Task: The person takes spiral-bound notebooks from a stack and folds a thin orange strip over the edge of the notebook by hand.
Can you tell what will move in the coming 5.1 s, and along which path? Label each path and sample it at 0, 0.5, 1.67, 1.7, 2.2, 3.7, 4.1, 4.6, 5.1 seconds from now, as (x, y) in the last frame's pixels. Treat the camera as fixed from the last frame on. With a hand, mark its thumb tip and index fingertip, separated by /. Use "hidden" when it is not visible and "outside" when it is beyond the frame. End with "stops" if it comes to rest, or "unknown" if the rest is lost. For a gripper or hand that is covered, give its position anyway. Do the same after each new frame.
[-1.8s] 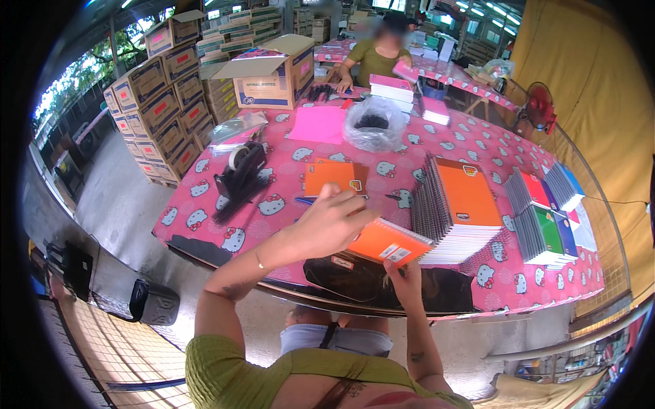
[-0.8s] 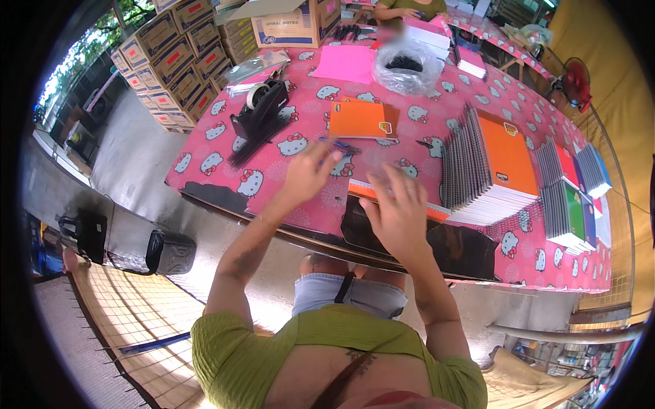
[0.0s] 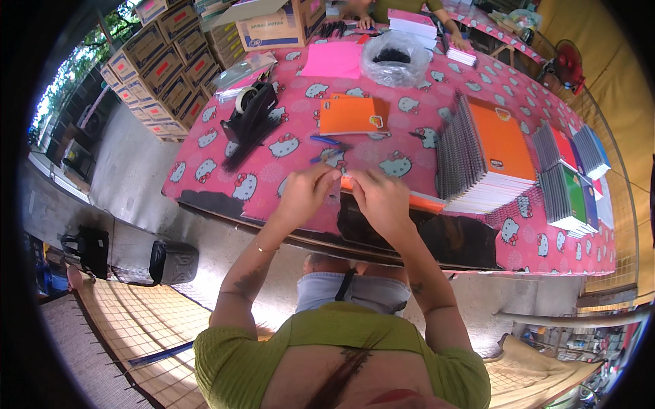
orange notebook: (393, 194) (394, 195) (393, 195) (392, 196) (394, 196) (399, 195) (389, 197) (375, 185) (391, 192)
thin black spiral coil: (327, 192) (332, 183) (337, 178) (337, 179) (340, 177) (331, 178) (334, 179) (342, 174) (347, 173)
left hand: (335, 172)/(330, 173) (337, 183)/(338, 171) (345, 180)/(341, 173) (344, 180)/(340, 172) (347, 184)/(346, 172) (370, 208)/(354, 171) (378, 213)/(360, 170) (390, 220)/(379, 173) (383, 206)/(381, 170)
right hand: (356, 183)/(356, 175) (351, 186)/(356, 182) (365, 188)/(367, 184) (365, 189)/(365, 183) (365, 187)/(366, 183) (372, 189)/(370, 180) (391, 194)/(387, 184) (394, 192)/(389, 172) (403, 202)/(407, 191)

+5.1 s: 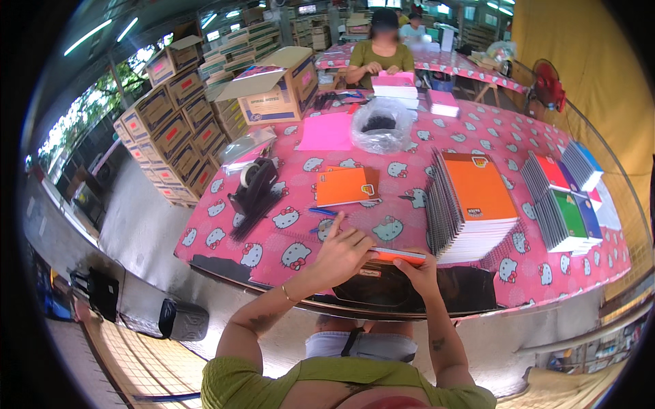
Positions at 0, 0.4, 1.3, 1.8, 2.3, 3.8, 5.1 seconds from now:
orange notebook: (383, 255) (376, 255) (357, 257) (355, 252) (356, 250) (484, 164) (477, 184)
orange notebook: (346, 186) (346, 186) (346, 186) (346, 186) (346, 186) (346, 186) (395, 237)
thin black spiral coil: (341, 241) (349, 241) (354, 248) (353, 243) (355, 244) hidden (452, 186)
left hand: (375, 268)/(371, 235) (388, 277)/(376, 238) (393, 291)/(383, 253) (398, 295)/(391, 255) (386, 260)/(389, 247) (447, 186)/(464, 182) (378, 233)/(395, 219)
right hand: (394, 262)/(397, 252) (389, 263)/(393, 257) (386, 268)/(382, 256) (383, 267)/(381, 259) (396, 261)/(398, 253) (518, 215)/(521, 206) (403, 268)/(409, 256)

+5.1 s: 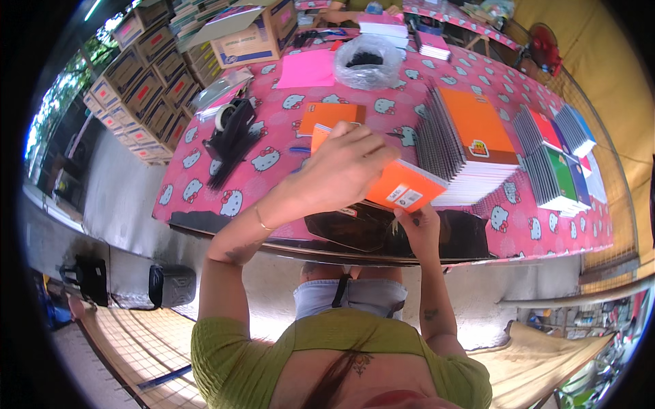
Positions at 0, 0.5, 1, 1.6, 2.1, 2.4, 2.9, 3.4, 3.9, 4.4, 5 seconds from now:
orange notebook: (387, 176) (357, 191) (386, 195) (375, 192) (382, 193) (380, 193) (378, 195) (380, 193) (377, 191) (372, 191) (375, 197)
thin black spiral coil: hidden hidden hidden hidden (318, 186) (310, 183) (319, 179) (316, 173) (311, 174) (317, 171) (327, 181)
black pouch: (348, 225) (347, 220) (375, 226) stops
left hand: (375, 169)/(396, 154) (312, 180)/(299, 158) (254, 151)/(250, 149) (257, 142)/(252, 138) (323, 189)/(323, 175) (322, 186)/(320, 175) (324, 188)/(328, 172) (356, 213)/(334, 172) (358, 210)/(337, 167) (366, 207)/(348, 161) (359, 199)/(361, 168)
right hand: (397, 209)/(403, 196) (377, 207)/(392, 188) (407, 209)/(415, 194) (389, 200)/(398, 182) (341, 182)/(341, 177) (334, 185)/(340, 183) (341, 187)/(345, 180) (354, 187)/(356, 184) (374, 193)/(367, 181) (370, 191)/(367, 178) (388, 207)/(390, 199)

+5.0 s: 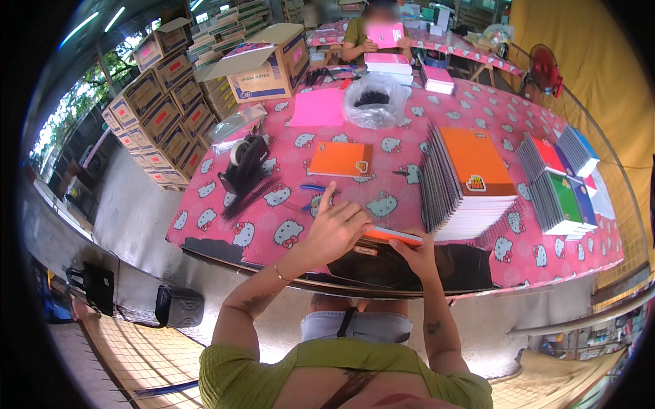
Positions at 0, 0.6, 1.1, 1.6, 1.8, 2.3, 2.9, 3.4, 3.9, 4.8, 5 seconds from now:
orange notebook: (378, 233) (368, 230) (361, 229) (354, 231) (350, 231) (352, 230) (353, 229) (477, 127) (492, 155) (481, 159) (481, 159)
thin black spiral coil: (333, 218) (346, 216) (345, 217) (345, 222) (345, 223) (350, 223) (352, 223) (462, 127) (459, 145) (455, 159) (455, 159)
left hand: (362, 235)/(364, 206) (373, 260)/(361, 218) (379, 245)/(369, 203) (387, 253)/(375, 210) (388, 258)/(378, 218) (390, 264)/(385, 227) (380, 239)/(383, 227) (462, 125)/(461, 95) (471, 147)/(467, 135) (335, 175)/(338, 169) (336, 170)/(339, 164)
right hand: (390, 242)/(392, 234) (383, 239)/(387, 233) (380, 242)/(382, 232) (380, 243)/(376, 235) (379, 243)/(376, 232) (381, 245)/(379, 234) (399, 235)/(401, 231) (475, 219)/(506, 179) (519, 175)/(522, 160) (402, 238)/(404, 220) (392, 243)/(393, 227)

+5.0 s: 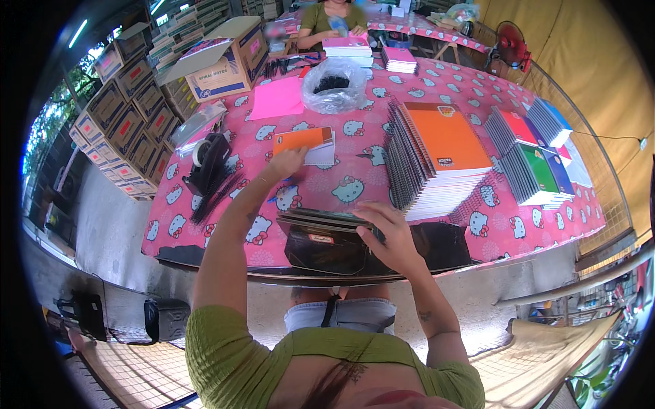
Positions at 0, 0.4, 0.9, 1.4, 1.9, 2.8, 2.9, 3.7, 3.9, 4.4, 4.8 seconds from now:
orange notebook: (304, 143) (308, 152) (302, 144) (356, 203) (354, 204) (325, 218) (325, 219) (341, 216) (327, 221) (338, 218) (338, 216)
thin black spiral coil: hidden hidden hidden hidden hidden hidden hidden hidden hidden (215, 205) (228, 203)
black pouch: (326, 245) (314, 253) (314, 253) (314, 253) (314, 253) (314, 253) (314, 253) (338, 246) stops
left hand: (298, 159)/(300, 154) (302, 167)/(301, 160) (301, 157)/(301, 150) (350, 190)/(368, 175) (349, 197)/(362, 184) (341, 238)/(341, 201) (337, 233)/(331, 197) (234, 186)/(229, 181) (232, 187)/(225, 185) (229, 189)/(223, 186) (255, 196)/(254, 188)
right hand: (359, 229)/(358, 213) (346, 155)/(345, 162) (338, 139)/(336, 135) (381, 222)/(381, 208) (372, 225)/(372, 212) (349, 233)/(369, 201) (349, 232)/(370, 201) (368, 220)/(386, 194) (346, 219)/(356, 193) (302, 217)/(297, 208) (302, 215)/(301, 208)

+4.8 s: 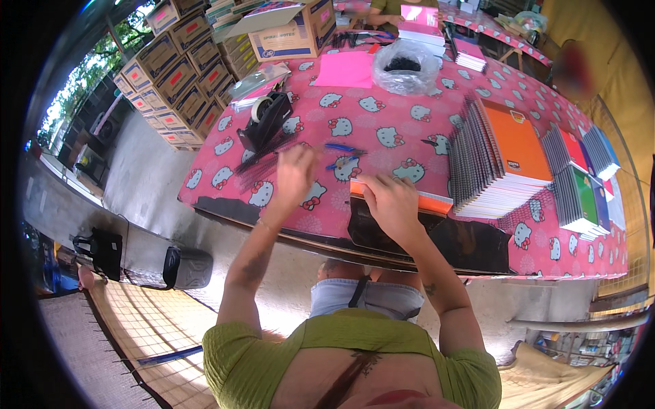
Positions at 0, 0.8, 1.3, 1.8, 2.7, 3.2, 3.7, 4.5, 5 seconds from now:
thin black spiral coil: (287, 162) (330, 186) (336, 188) (337, 188) (333, 186) (338, 183) (339, 177) stops
left hand: (316, 160)/(318, 152) (340, 188)/(339, 180) (340, 189)/(336, 185) (342, 187)/(338, 183) (344, 189)/(349, 177) (352, 187)/(351, 180) (353, 180)/(348, 176) (355, 189)/(354, 181) (366, 191)/(358, 162)
right hand: (366, 188)/(365, 181) (363, 191)/(366, 186) (358, 193)/(361, 184) (357, 194)/(361, 186) (358, 194)/(363, 184) (371, 195)/(374, 186) (379, 197)/(380, 193) (377, 204)/(379, 190) (383, 207)/(387, 190)

